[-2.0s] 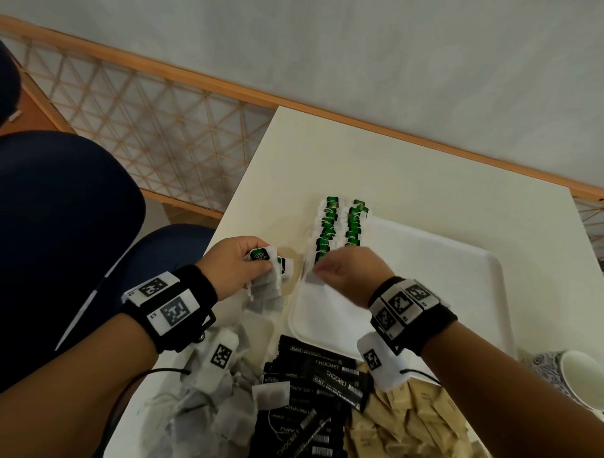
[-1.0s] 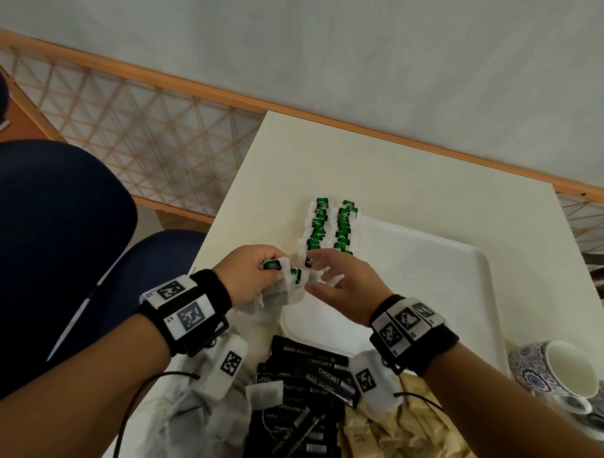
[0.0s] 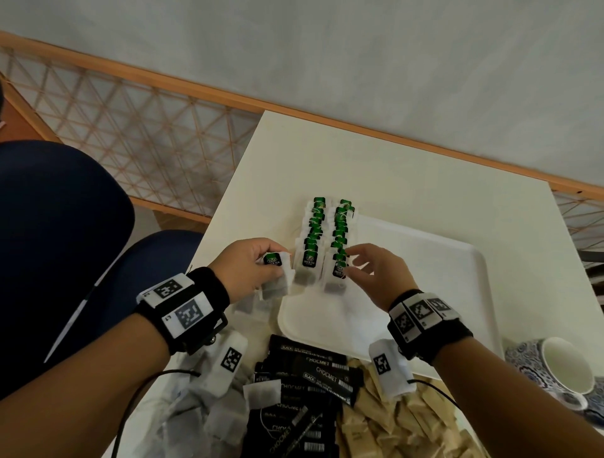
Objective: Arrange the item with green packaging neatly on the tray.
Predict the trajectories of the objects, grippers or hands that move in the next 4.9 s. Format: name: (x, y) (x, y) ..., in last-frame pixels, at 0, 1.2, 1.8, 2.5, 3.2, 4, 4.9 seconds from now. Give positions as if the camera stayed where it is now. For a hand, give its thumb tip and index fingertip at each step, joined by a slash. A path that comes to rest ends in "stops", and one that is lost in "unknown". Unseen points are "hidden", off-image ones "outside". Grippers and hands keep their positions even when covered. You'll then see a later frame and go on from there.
white tea bag with green tag: (276, 269) (305, 277) (305, 275) stops
white tea bag with green tag: hidden (251, 266) (287, 285) (338, 282) (338, 271) stops
white tea bag with green tag: hidden hidden hidden (269, 285) (276, 288) (313, 296) (299, 294)
left hand: (279, 270)/(290, 256) (261, 264)/(261, 246) (301, 297)/(295, 253) (277, 279)/(284, 260) (275, 274)/(294, 264) (271, 269)/(287, 250) (273, 268)/(290, 248)
right hand: (345, 266)/(343, 254) (310, 262)/(304, 259) (296, 284)/(288, 269) (348, 271)/(341, 269) (331, 306)/(316, 306) (316, 282)/(306, 277) (303, 298)/(291, 302)

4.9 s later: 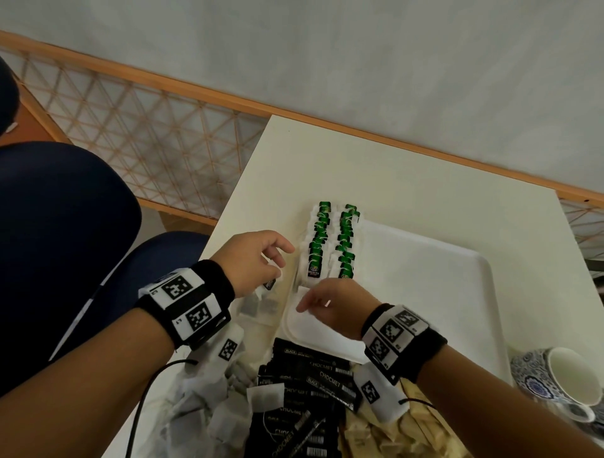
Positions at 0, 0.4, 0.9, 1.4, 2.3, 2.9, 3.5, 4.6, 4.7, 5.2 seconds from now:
white tea bag with green tag: (304, 298) (306, 299) (310, 285) (306, 278) (306, 278) (306, 278) (306, 278) hidden hidden hidden
white tea bag with green tag: (270, 287) (264, 291) (265, 294) (268, 293) (342, 291) (336, 285) stops
white tea bag with green tag: hidden hidden hidden hidden (265, 300) (272, 286) (313, 290) (308, 284) stops
left hand: (279, 271)/(296, 252) (273, 275)/(290, 256) (274, 277)/(291, 260) (275, 274)/(294, 259) (267, 312)/(269, 282) (266, 281)/(262, 285) (306, 289)/(301, 277) (310, 295)/(292, 276) (311, 295)/(292, 275) (301, 278)/(298, 259)
right hand: (307, 302)/(295, 306) (320, 307)/(306, 314) (325, 292)/(312, 268) (313, 309)/(298, 304) (351, 290)/(352, 280) (337, 320)/(325, 316) (324, 284)/(320, 280) (337, 307)/(358, 262) (334, 307)/(361, 255) (336, 296)/(340, 276)

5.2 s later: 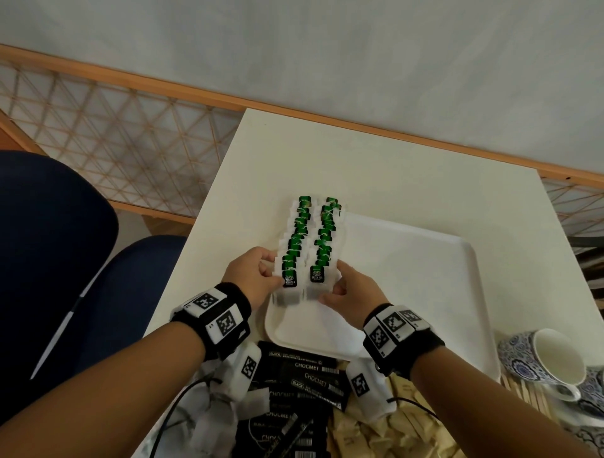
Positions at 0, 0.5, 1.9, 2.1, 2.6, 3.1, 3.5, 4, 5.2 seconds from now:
white tea bag with green tag: (253, 403) (253, 403) (256, 385) (251, 368) (247, 376) (244, 383) (249, 394) (270, 377) (313, 303)
white tea bag with green tag: hidden hidden (216, 405) (245, 424) stops
bunch of white tea bags: (200, 421) (200, 421) (201, 404) (217, 392) (234, 374) (254, 382) (256, 387) (255, 378) (246, 334)
left hand: (282, 278)/(279, 258) (226, 353)/(226, 352) (199, 382)/(206, 369) (209, 366)/(221, 342) (241, 344)/(255, 346) (253, 364)/(256, 350) (260, 362)/(261, 349) (250, 362)/(253, 350) (250, 325)/(255, 313)
right hand: (320, 293)/(323, 272) (306, 338)/(296, 330) (264, 374)/(267, 352) (269, 355)/(258, 339) (263, 364)/(245, 341) (252, 364)/(258, 332) (257, 362)/(256, 359) (291, 331)/(284, 341) (323, 279)/(322, 277)

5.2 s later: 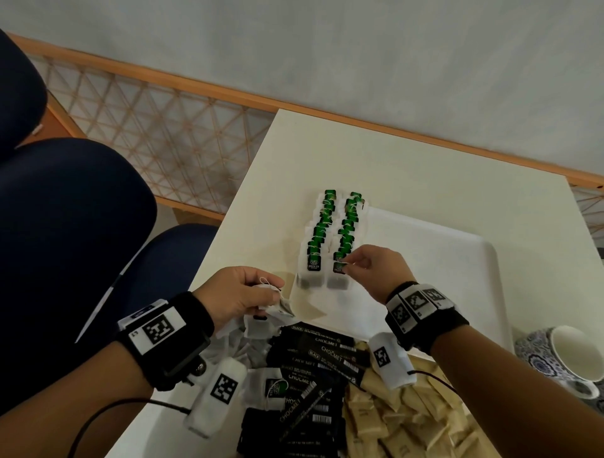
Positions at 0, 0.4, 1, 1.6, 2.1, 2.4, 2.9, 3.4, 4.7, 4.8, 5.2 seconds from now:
white tea bag with green tag: hidden hidden (296, 317) (327, 297) (305, 289) (318, 289) (311, 274) (308, 270) stops
white tea bag with green tag: hidden hidden hidden hidden hidden (261, 272) (270, 258) (304, 283) (334, 284) stops
white tea bag with green tag: hidden hidden hidden hidden hidden hidden hidden hidden (275, 273) (275, 274) (292, 278)
white tea bag with green tag: hidden hidden hidden hidden hidden hidden hidden hidden (278, 290) (279, 289) (295, 293)
white tea bag with green tag: hidden hidden hidden hidden hidden hidden hidden hidden (264, 254) (265, 255) (280, 259)
bunch of white tea bags: (274, 304) (273, 301) (286, 304) (254, 303) (281, 313) (253, 300) (254, 282) (287, 312) hidden hidden hidden
left hand: (278, 297)/(283, 287) (279, 298)/(285, 287) (296, 307)/(307, 292) (259, 298)/(265, 285) (299, 291)/(294, 291) (256, 278)/(253, 285) (258, 264)/(261, 265) (295, 289)/(297, 290) (267, 259)/(276, 249) (267, 257)/(277, 248) (282, 261)/(292, 252)
right hand: (344, 264)/(344, 262) (330, 302)/(320, 304) (303, 308)/(292, 300) (333, 293)/(322, 282) (311, 287)/(314, 281) (326, 285)/(322, 285) (320, 272)/(316, 258) (311, 267)/(309, 253) (342, 267)/(330, 267) (344, 265)/(332, 264) (335, 263)/(331, 254)

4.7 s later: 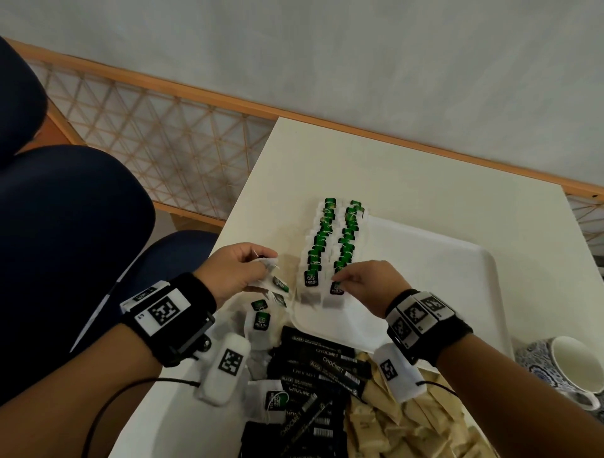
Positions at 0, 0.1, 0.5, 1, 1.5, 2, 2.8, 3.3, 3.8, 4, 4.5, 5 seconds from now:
white tea bag with green tag: (276, 283) (276, 283) (293, 288) (309, 295) (316, 288) (312, 295) hidden hidden (311, 292) (311, 292) (311, 292) hidden
white tea bag with green tag: (279, 300) (280, 299) (296, 304) (302, 317) (279, 303) (267, 270) (313, 295) (308, 298) (335, 311) (334, 319) (339, 300) (340, 294)
white tea bag with green tag: (265, 264) (266, 265) (282, 269) (292, 276) (261, 287) (239, 255) (289, 267) (289, 272) (270, 263) (275, 262) (291, 282) (299, 301)
left hand: (268, 269)/(277, 259) (269, 267)/(278, 258) (284, 271)/(294, 262) (302, 286)/(307, 266) (269, 300)/(272, 282) (253, 265)/(252, 250) (299, 281)/(306, 265) (297, 286)/(304, 271) (279, 266)/(279, 259) (285, 266)/(283, 260) (283, 280)/(293, 281) (304, 308)/(324, 300)
right hand: (343, 276)/(331, 277) (345, 275)/(333, 274) (336, 273)/(332, 264) (314, 299)/(308, 282) (332, 281)/(314, 273) (323, 279)/(302, 258) (322, 280)/(309, 281) (312, 303)/(321, 297) (338, 301)/(322, 303) (334, 307)/(326, 306) (336, 276)/(325, 265) (308, 302)/(289, 279)

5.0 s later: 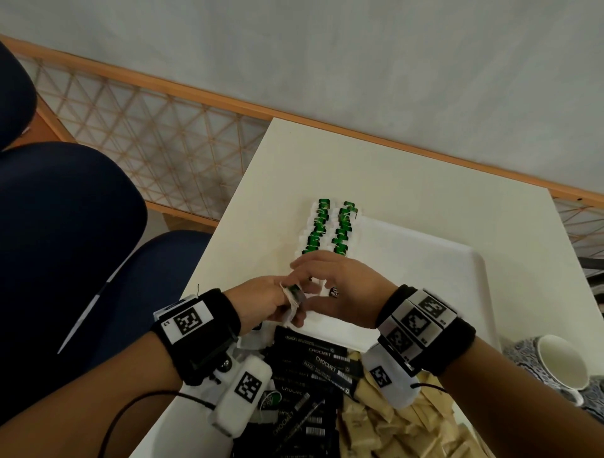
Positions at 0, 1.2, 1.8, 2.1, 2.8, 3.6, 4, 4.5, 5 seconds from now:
white tea bag with green tag: (293, 300) (305, 294) (304, 299) (304, 292) stops
white tea bag with green tag: (267, 401) (267, 401) (267, 401) (267, 401) (267, 401) (267, 401) (267, 401) (255, 399) (336, 314)
bunch of white tea bags: hidden hidden hidden hidden (230, 356) (230, 356) (226, 378) (235, 360) (238, 363)
left hand: (298, 307)/(317, 299) (306, 305)/(296, 303) (305, 318)/(291, 283) (307, 307)/(294, 259) (302, 254)/(295, 219) (253, 298)/(255, 271) (248, 423)/(232, 338) (244, 384)/(230, 341) (239, 342)/(224, 363)
right hand: (301, 301)/(283, 279) (318, 287)/(315, 281) (326, 315)/(347, 286) (331, 306)/(356, 264) (362, 256)/(353, 245) (349, 268)/(334, 259) (273, 361)/(269, 352) (259, 399)/(266, 382) (349, 310)/(333, 306)

